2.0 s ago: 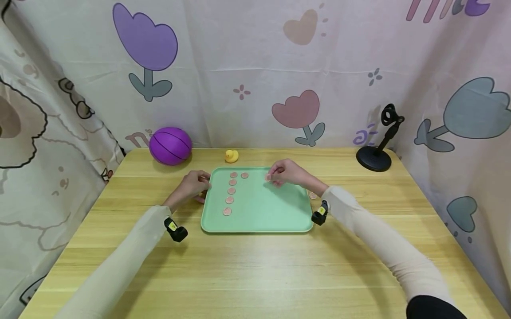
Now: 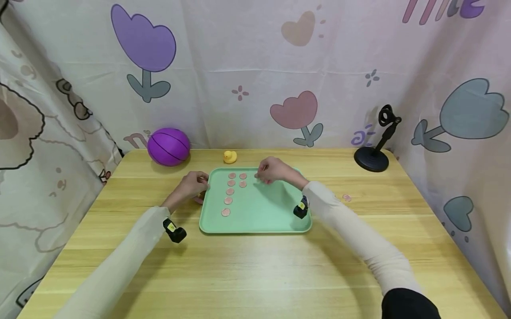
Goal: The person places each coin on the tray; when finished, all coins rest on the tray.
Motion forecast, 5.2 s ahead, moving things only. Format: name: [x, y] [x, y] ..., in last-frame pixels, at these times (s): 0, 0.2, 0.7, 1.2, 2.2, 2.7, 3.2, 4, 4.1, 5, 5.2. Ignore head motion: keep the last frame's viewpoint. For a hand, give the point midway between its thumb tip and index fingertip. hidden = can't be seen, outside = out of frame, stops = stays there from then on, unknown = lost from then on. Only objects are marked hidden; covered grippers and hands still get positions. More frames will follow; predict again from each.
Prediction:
pink coin: [311, 196] [311, 196] [311, 196] [311, 196] [314, 188] [291, 178] [259, 188] [241, 192] stops
right hand: [253, 177] [265, 173] [298, 171] [308, 185] [310, 189] [286, 178] [255, 188] [237, 192] [237, 193] [243, 186] [255, 180]

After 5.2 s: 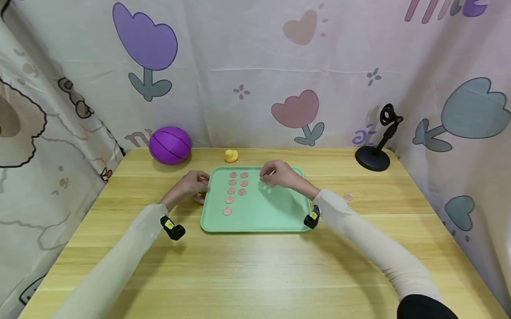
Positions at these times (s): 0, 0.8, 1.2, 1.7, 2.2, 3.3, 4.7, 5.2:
pink coin: [348, 197] [348, 197] [348, 197] [348, 193] [340, 183] [262, 187] [241, 198] [241, 198]
right hand: [256, 179] [322, 178] [344, 189] [344, 193] [337, 184] [258, 187] [242, 198] [269, 183]

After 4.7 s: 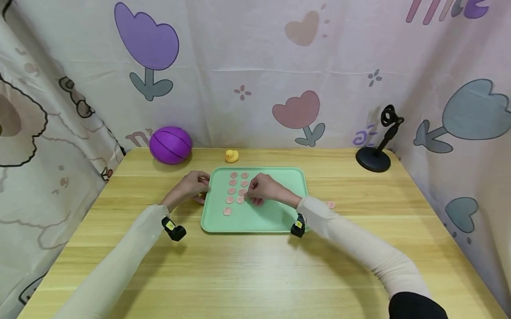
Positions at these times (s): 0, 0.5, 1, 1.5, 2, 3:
pink coin: [331, 205] [331, 205] [331, 205] [330, 205] [325, 180] [245, 205]
right hand: [243, 199] [269, 184] [315, 189] [324, 205] [320, 183] [241, 209]

